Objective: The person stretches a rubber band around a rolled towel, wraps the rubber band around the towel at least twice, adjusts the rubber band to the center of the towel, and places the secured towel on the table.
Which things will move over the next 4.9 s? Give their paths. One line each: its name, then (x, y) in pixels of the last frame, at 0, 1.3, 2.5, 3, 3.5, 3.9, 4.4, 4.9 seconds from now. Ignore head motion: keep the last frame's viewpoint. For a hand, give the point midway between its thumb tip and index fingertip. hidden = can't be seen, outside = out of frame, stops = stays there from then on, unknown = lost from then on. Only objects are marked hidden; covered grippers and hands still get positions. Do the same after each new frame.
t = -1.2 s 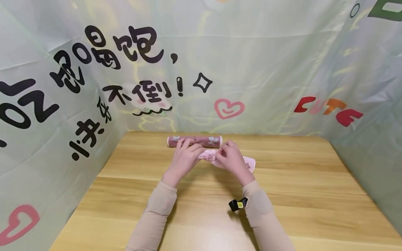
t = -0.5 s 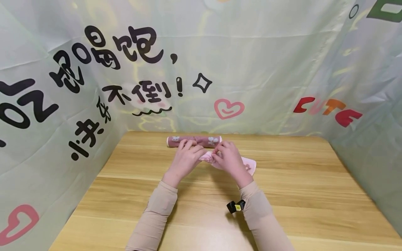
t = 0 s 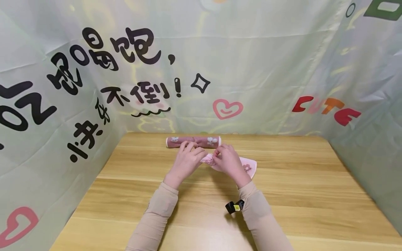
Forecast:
light pink rolled towel: (212, 160) (210, 157) (211, 155) (210, 154) (212, 154) (208, 153) (203, 151) (201, 152)
left hand: (209, 157) (207, 153) (206, 152) (206, 151) (206, 151) (204, 150) (200, 150) (199, 153)
right hand: (218, 159) (222, 162) (217, 154) (217, 156) (224, 157) (217, 154) (208, 157) (207, 161)

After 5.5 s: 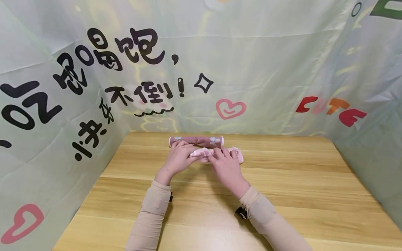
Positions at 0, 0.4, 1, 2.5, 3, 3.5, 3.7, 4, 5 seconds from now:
light pink rolled towel: (207, 154) (206, 156) (211, 157) (211, 165) (213, 167) (209, 170) (209, 167) stops
thin orange rubber band: hidden hidden (213, 157) (211, 161) (210, 163) (207, 163) (206, 159) (206, 160) (208, 161)

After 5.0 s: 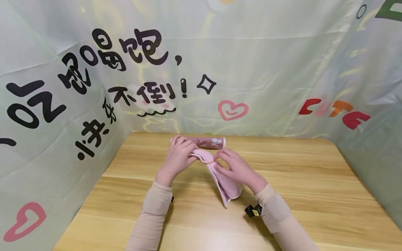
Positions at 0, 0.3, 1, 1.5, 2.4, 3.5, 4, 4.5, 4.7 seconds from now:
light pink rolled towel: (213, 166) (212, 164) (207, 161) (207, 161) (207, 161) (213, 162) stops
left hand: (201, 154) (202, 156) (203, 161) (204, 159) (202, 161) (212, 161) (209, 162) (206, 164) (205, 165)

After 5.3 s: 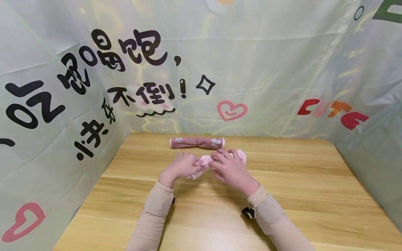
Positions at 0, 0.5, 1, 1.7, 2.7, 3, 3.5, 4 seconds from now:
thin orange rubber band: hidden hidden hidden (220, 161) (214, 159) (213, 159) (212, 158) (215, 160)
left hand: (203, 168) (203, 169) (203, 170) (210, 162) (208, 164) (207, 166) (200, 163) (201, 164)
right hand: (215, 169) (214, 168) (220, 167) (223, 161) (218, 166) (215, 167) (217, 166) (222, 161)

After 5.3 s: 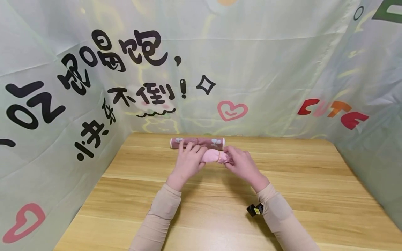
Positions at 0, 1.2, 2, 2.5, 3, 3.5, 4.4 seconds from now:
light pink rolled towel: (215, 156) (210, 162) (208, 162) (208, 159) (215, 163) (215, 167) (213, 154)
thin orange rubber band: (219, 156) hidden hidden (211, 159) (217, 164) (216, 169) (214, 154)
left hand: (209, 156) (209, 168) (203, 167) (203, 161) (209, 156) (211, 158) (203, 149)
right hand: (227, 159) (218, 168) (218, 170) (224, 167) (222, 162) (222, 168) (229, 162)

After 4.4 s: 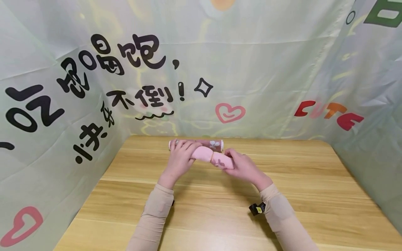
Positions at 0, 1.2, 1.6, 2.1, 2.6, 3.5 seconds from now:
light pink rolled towel: (211, 156) (202, 152) (197, 151) (192, 151) (192, 151) (195, 153)
thin orange rubber band: (212, 156) (202, 152) (196, 151) (191, 151) (190, 151) (193, 153)
left hand: (201, 151) (187, 149) (182, 148) (178, 149) (179, 149) (182, 152)
right hand: (227, 164) (231, 155) (224, 153) (217, 151) (215, 150) (219, 152)

